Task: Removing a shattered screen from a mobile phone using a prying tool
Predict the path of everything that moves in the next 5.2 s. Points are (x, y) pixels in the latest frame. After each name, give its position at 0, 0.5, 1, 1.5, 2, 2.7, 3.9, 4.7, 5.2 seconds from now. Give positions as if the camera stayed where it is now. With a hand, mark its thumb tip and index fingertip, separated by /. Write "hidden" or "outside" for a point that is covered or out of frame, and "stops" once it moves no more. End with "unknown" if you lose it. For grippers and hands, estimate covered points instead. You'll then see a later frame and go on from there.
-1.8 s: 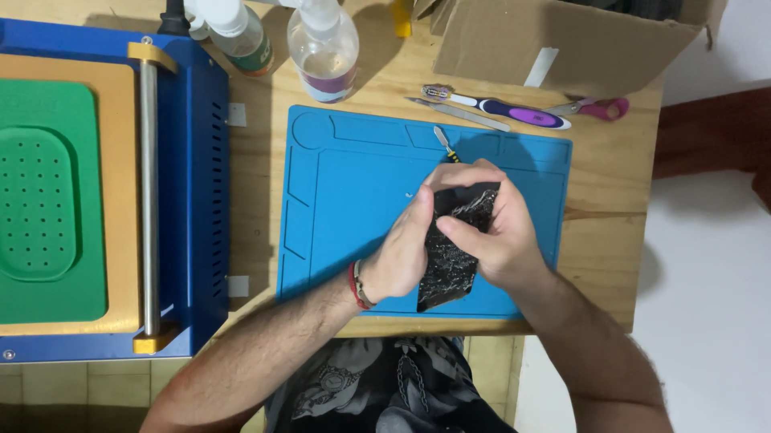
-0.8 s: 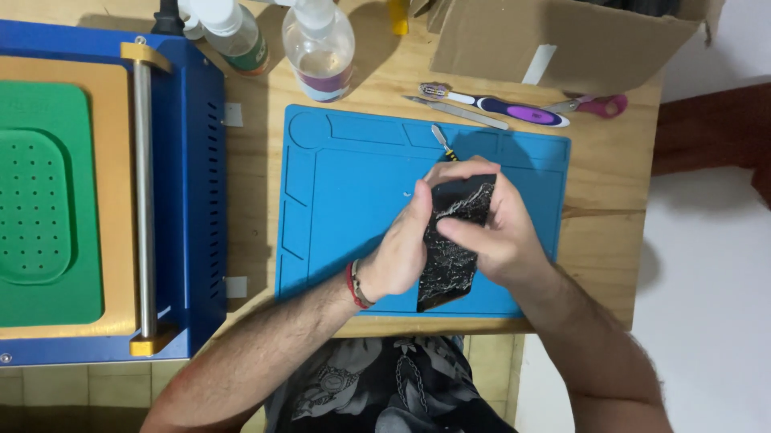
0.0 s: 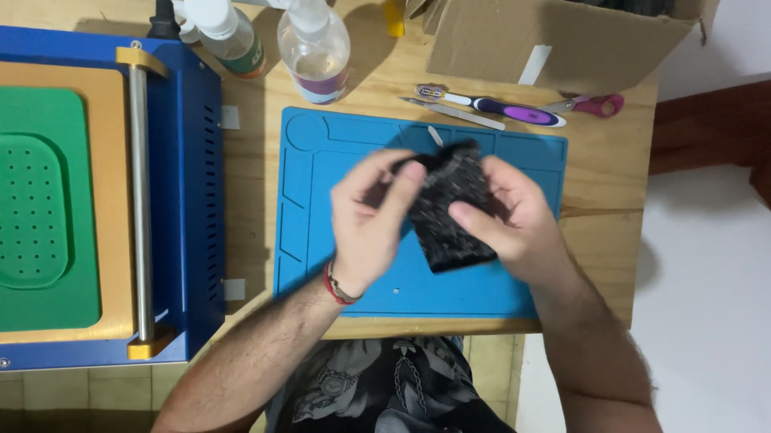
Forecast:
black phone screen with white residue: (449, 207) (527, 173) (438, 106) (432, 106) (442, 111) (438, 109) (449, 115) (444, 109) (450, 114)
left hand: (418, 168)/(425, 157) (465, 219)/(470, 208) (459, 192)/(446, 166) (445, 184)/(436, 171) (451, 189)/(443, 176) (448, 188)/(443, 178) (452, 189)/(444, 176) (446, 186)/(441, 174) (446, 187)/(439, 174)
right hand: (447, 215)/(455, 192) (584, 131)/(623, 94) (478, 181)/(484, 159) (476, 171)/(475, 166) (484, 162)/(476, 172) (462, 184)/(476, 167) (477, 168)/(475, 178) (483, 166)/(474, 169) (491, 158)/(473, 178)

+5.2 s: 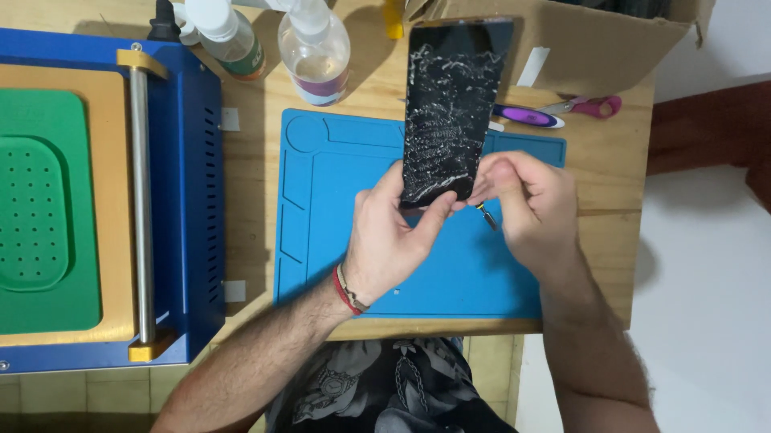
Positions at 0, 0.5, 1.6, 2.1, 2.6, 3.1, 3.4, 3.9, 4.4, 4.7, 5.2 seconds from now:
black phone screen with white residue: (452, 118) (457, 121) (463, 124) (465, 124) (469, 129) (469, 132) (464, 127) (437, 108) (419, 106) (450, 113) (456, 108)
left hand: (448, 190)/(441, 178) (449, 193)/(443, 182) (462, 204)/(457, 188) (464, 204)/(459, 189) (467, 210)/(460, 193) (472, 213)/(463, 199) (467, 208)/(459, 194) (459, 200)/(450, 176) (449, 197)/(431, 169) (449, 192)/(444, 177) (453, 198)/(442, 185)
right hand: (493, 162)/(475, 181) (493, 158)/(478, 185) (463, 183)/(491, 194) (468, 178)/(491, 196) (478, 174)/(503, 205) (484, 166)/(498, 212) (477, 172)/(491, 199) (485, 184)/(488, 206) (465, 183)/(466, 196) (459, 203)/(450, 196) (463, 191)/(467, 200)

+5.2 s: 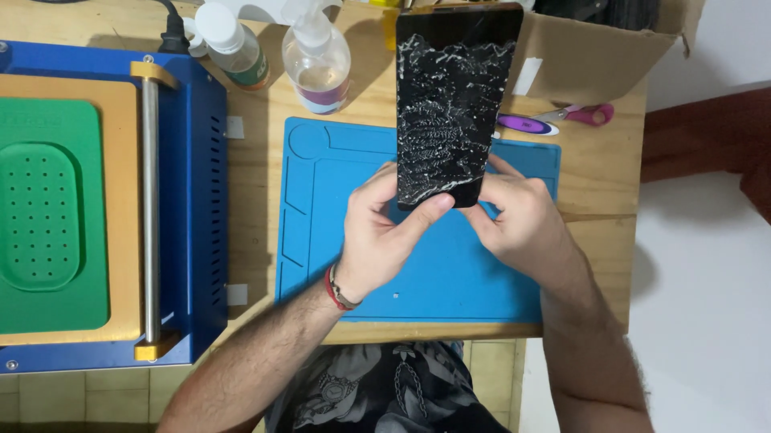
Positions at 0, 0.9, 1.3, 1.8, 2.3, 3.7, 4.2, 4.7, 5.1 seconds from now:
black phone screen with white residue: (451, 114) (487, 160) (494, 171) (424, 237) (429, 243) stops
left hand: (448, 200)/(438, 188) (454, 228)/(466, 195) (442, 192)/(427, 151) (434, 188)/(441, 173) (447, 195)/(459, 182) (440, 185)/(446, 183) (444, 191)/(452, 188) stops
right hand: (459, 194)/(462, 204) (637, 148)/(624, 86) (554, 152)/(579, 114) (454, 198)/(441, 222) (461, 199)/(429, 210) (432, 218)/(406, 197) (470, 206)/(454, 206) (458, 213)/(428, 198) (452, 204)/(431, 198)

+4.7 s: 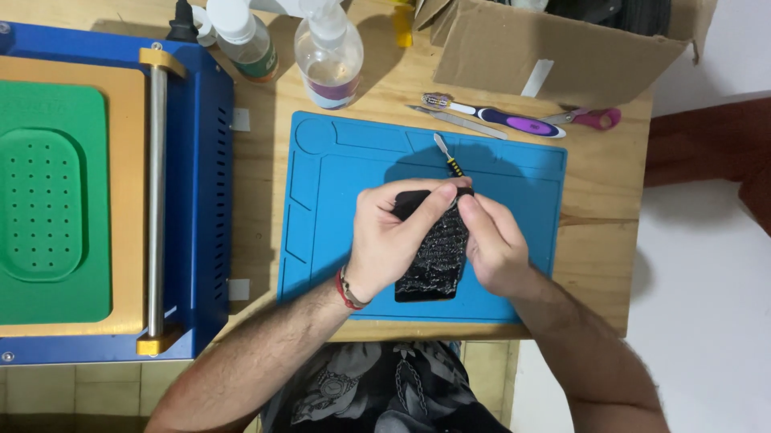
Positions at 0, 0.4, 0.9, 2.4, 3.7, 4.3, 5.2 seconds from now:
black phone screen with white residue: (431, 244) (431, 244) (429, 245) (449, 227) (433, 238) stops
left hand: (454, 189)/(462, 187) (454, 187)/(463, 186) (450, 187)/(456, 185) (458, 190)/(459, 170) (445, 182)/(458, 181) (444, 186)/(452, 181) (442, 184)/(450, 186)
right hand: (464, 212)/(435, 196) (458, 203)/(438, 196) (458, 208)/(435, 217) (474, 177)/(456, 181) (455, 201)/(430, 203) (473, 212)/(457, 205) (444, 217)/(420, 190)

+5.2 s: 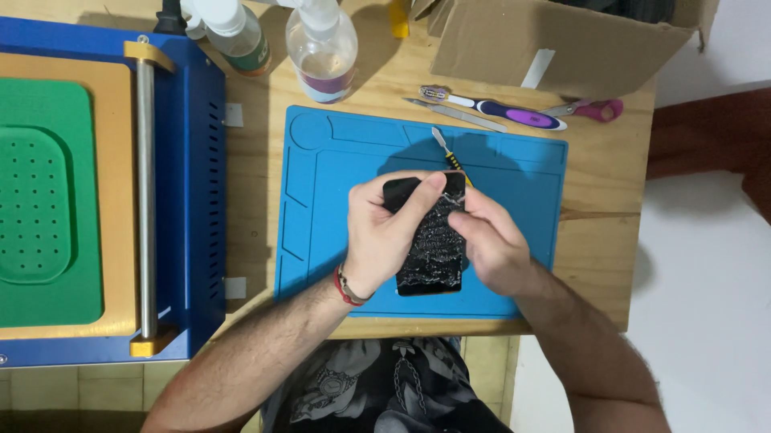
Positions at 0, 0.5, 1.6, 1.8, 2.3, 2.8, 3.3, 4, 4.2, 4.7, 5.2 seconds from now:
left hand: (440, 180)/(447, 181) (449, 182)/(453, 185) (446, 177)/(454, 181) (444, 177)/(453, 179) (448, 179)/(458, 182) (447, 177)/(458, 181) (446, 177)/(457, 180) (445, 177)/(455, 179) (443, 176)/(455, 179) (418, 180)/(439, 191) (447, 181)/(467, 184)
right hand: (442, 213)/(417, 186) (462, 199)/(421, 181) (454, 198)/(419, 191) (449, 206)/(417, 188) (466, 191)/(431, 187) (456, 198)/(426, 188) (449, 198)/(421, 190) (444, 208)/(422, 193) (442, 199)/(416, 186) (448, 191)/(431, 172) (455, 202)/(429, 203)

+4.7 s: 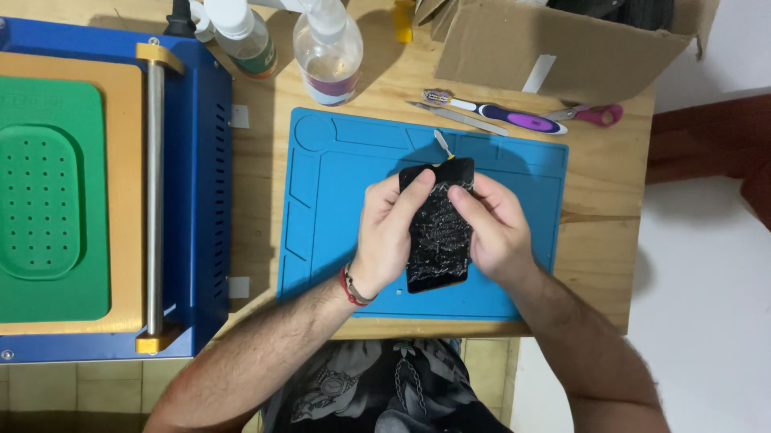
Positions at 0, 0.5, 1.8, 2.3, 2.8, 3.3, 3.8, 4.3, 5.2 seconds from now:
black phone screen with white residue: (437, 226) (439, 238) (434, 239) (433, 229) (458, 218) (452, 229) (451, 222) (451, 220) (442, 222)
left hand: (421, 182)/(441, 193) (450, 183)/(469, 187) (442, 177)/(457, 192) (416, 170)/(433, 188) (480, 162)/(485, 154) (478, 161)/(479, 175) (476, 155)/(477, 163) (477, 168)/(479, 168) (464, 163)/(469, 161)
right hand: (450, 193)/(433, 175) (457, 204)/(431, 205) (456, 197)/(419, 188) (490, 177)/(430, 195) (465, 186)/(466, 162) (489, 198)/(482, 184) (476, 182)/(466, 192) (489, 190)/(468, 187) (466, 187)/(431, 170)

